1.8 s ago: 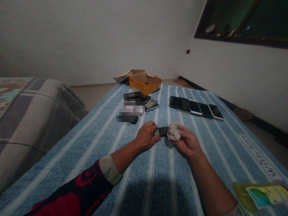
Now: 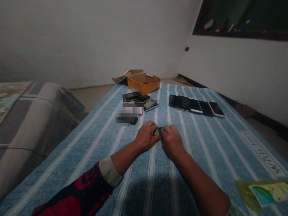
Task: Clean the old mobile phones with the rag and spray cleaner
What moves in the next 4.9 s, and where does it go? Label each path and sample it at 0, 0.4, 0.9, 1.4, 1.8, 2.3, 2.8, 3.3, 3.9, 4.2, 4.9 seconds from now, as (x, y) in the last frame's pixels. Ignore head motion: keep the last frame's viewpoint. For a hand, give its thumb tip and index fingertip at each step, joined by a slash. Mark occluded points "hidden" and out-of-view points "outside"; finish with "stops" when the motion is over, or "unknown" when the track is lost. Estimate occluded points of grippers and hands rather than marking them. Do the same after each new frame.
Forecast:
small white rag: hidden hidden (165, 129) (165, 129) (165, 128) hidden hidden hidden hidden hidden (171, 127)
right hand: (163, 133)/(162, 135) (163, 131)/(161, 134) (167, 132)/(166, 136) (168, 128)/(165, 129) (169, 126)/(165, 129) (167, 127)/(165, 129) (167, 128)/(164, 129) (166, 128)/(163, 130) (166, 131)/(164, 134) (164, 129)/(162, 132) (173, 126)/(170, 125)

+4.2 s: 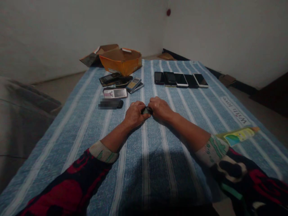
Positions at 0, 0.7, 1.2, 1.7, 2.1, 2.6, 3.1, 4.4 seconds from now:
small white rag: hidden (157, 105) (155, 112) (155, 112) (155, 111) (154, 113) (152, 113) (160, 104)
right hand: (151, 109)/(150, 112) (159, 104)/(156, 104) (158, 111)/(154, 113) (159, 113)/(153, 114) (157, 109)/(153, 111) (155, 111)/(153, 115) (154, 111)/(152, 115) (160, 104)/(156, 102)

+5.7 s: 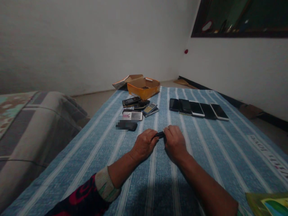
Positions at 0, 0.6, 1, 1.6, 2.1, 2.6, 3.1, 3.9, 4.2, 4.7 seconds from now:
right hand: (167, 133)/(163, 135) (156, 137)/(154, 138) (165, 132)/(162, 135) (164, 133)/(161, 137) (161, 135)/(158, 138) (161, 135)/(158, 139) (161, 135)/(159, 140) (172, 131)/(169, 134) (164, 135)/(162, 138) (169, 133)/(164, 136)

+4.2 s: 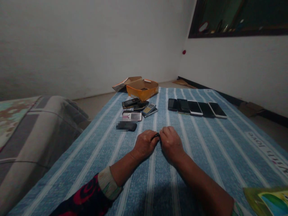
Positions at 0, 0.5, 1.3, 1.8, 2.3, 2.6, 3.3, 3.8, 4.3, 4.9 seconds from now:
small white rag: hidden (166, 128) (166, 132) (168, 131) (169, 130) (163, 132) (167, 128) (165, 131) (161, 133) (165, 128)
right hand: (162, 134)/(160, 137) (167, 132)/(163, 135) (168, 130)/(163, 124) (170, 129)/(165, 127) (171, 129)/(166, 128) (166, 132)/(161, 131) (169, 127)/(167, 128) (167, 130)/(164, 130) (165, 132)/(162, 133) (167, 129)/(164, 129)

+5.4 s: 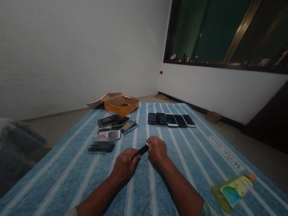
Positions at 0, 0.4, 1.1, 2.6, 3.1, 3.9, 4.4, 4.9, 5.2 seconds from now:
small white rag: (148, 143) (145, 147) (150, 144) (157, 140) (158, 139) (158, 142) (158, 142) (156, 144) (157, 146)
left hand: (138, 155)/(140, 155) (139, 156)/(140, 156) (140, 157)/(141, 157) (139, 155)/(141, 151) (138, 155)/(140, 153) (137, 155)/(140, 149) (136, 155)/(141, 148) (138, 156)/(142, 153) (138, 156)/(142, 154)
right hand: (150, 142)/(148, 143) (148, 146)/(146, 147) (151, 144)/(149, 145) (154, 137)/(154, 136) (157, 136)/(156, 135) (158, 137)/(156, 136) (157, 138)/(155, 137) (154, 144)/(151, 141) (151, 153)/(150, 145)

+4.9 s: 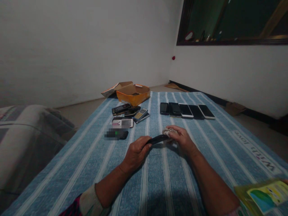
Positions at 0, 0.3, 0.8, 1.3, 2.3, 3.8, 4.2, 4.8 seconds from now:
black keypad phone: (157, 140) (156, 142) (155, 142) (156, 142) (153, 142) (157, 140) (152, 136) (150, 137)
small white rag: (169, 134) (170, 136) (167, 140) (168, 148) (166, 142) (171, 149) (167, 146) (160, 141)
left hand: (150, 144)/(154, 141) (150, 144)/(154, 143) (150, 144)/(152, 139) (151, 144)/(151, 139) (150, 143)/(151, 136) (152, 144)/(152, 143) (148, 137)/(148, 138) (148, 138)/(146, 132)
right hand: (168, 133)/(164, 130) (163, 142)/(163, 135) (160, 141)/(163, 146) (162, 139)/(164, 146) (155, 149)/(158, 144) (166, 135)/(168, 143) (159, 138)/(159, 142) (155, 142)/(156, 145)

